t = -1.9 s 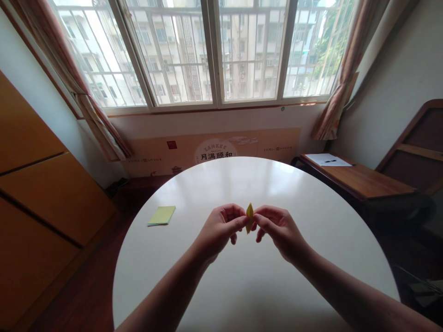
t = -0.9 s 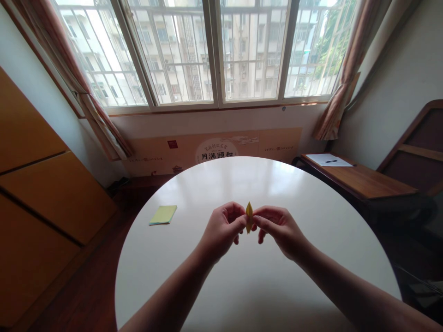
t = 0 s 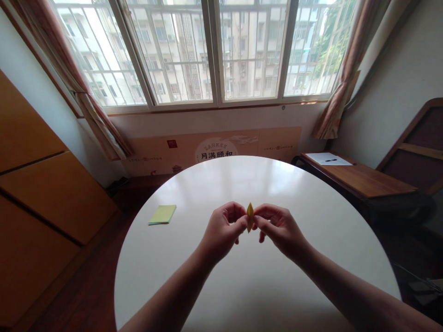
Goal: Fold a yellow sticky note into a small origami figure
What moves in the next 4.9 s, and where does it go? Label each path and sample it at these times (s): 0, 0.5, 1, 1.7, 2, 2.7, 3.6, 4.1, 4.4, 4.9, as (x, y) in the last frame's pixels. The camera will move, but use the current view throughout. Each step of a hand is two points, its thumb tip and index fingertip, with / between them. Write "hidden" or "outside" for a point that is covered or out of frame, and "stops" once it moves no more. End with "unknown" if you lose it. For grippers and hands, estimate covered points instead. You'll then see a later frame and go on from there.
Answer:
right hand: (251, 220)/(249, 223) (252, 218)/(249, 221) (253, 217)/(249, 220) (254, 217)/(248, 218) (254, 219)/(250, 216) (255, 221)/(257, 215) (251, 221)/(251, 219) (250, 220)/(249, 219) stops

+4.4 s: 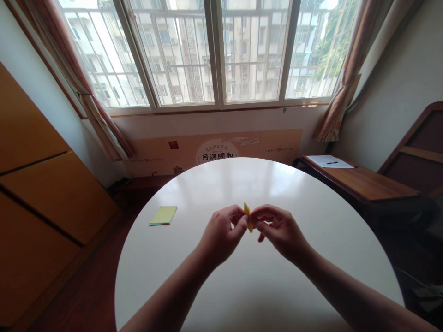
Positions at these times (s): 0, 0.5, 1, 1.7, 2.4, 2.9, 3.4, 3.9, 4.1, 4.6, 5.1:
left hand: (245, 218)/(249, 227) (245, 222)/(249, 228) (245, 221)/(250, 227) (252, 219)/(251, 224) (252, 221)/(250, 225) (251, 218)/(250, 223) (255, 220)/(251, 222) (256, 221)/(253, 220) (254, 219)/(253, 221) stops

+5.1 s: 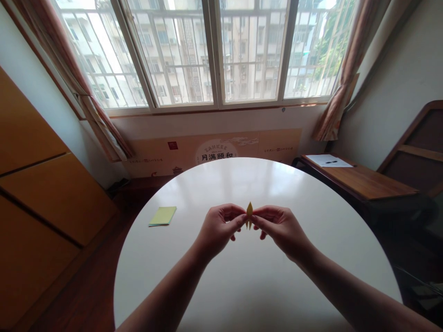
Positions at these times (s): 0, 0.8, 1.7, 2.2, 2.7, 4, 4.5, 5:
right hand: (249, 219)/(245, 216) (250, 217)/(248, 221) (249, 215)/(249, 219) (255, 215)/(250, 219) (254, 216)/(264, 218) (249, 216)/(249, 218) (245, 225)/(250, 224) (247, 220)/(246, 222)

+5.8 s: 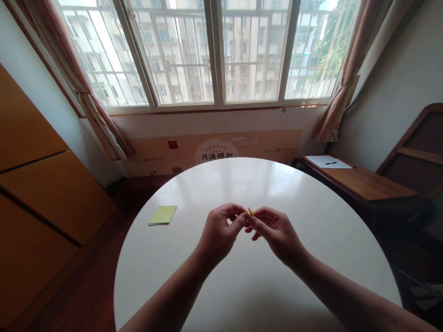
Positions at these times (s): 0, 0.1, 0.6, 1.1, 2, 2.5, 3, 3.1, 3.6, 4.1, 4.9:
left hand: (249, 215)/(249, 219) (250, 215)/(249, 219) (250, 214)/(249, 217) (236, 201)/(234, 205) (250, 214)/(248, 218) (243, 205)/(242, 208) (250, 215)/(250, 215) stops

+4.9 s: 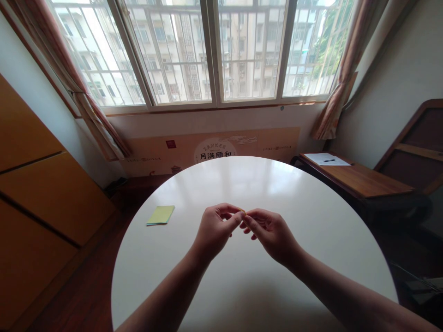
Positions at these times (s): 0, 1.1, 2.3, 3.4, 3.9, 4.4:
folded yellow origami paper: (244, 216) (245, 215) (245, 226) (248, 217) (246, 219) (240, 215)
right hand: (244, 219)/(239, 222) (246, 215)/(244, 220) (244, 220)/(241, 226) (250, 212)/(246, 216) (246, 215)/(244, 218) (244, 222)/(240, 217)

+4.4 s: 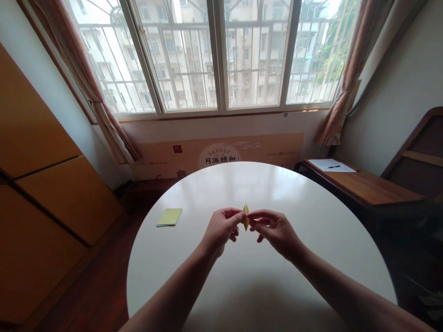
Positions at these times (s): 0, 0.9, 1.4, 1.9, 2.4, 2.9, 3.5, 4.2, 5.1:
left hand: (248, 214)/(246, 216) (247, 219)/(251, 216) (250, 222)/(250, 219) (253, 225)/(253, 219) (253, 227)/(253, 220) (253, 226)/(254, 221) (252, 220)/(249, 221) (253, 221)/(251, 222) (252, 217)/(249, 217)
right hand: (250, 224)/(246, 220) (255, 223)/(251, 217) (255, 227)/(252, 218) (255, 225)/(253, 218) (255, 224)/(254, 220) (255, 224)/(254, 221) (253, 225)/(252, 219) (255, 224)/(254, 223) (254, 221)/(254, 213)

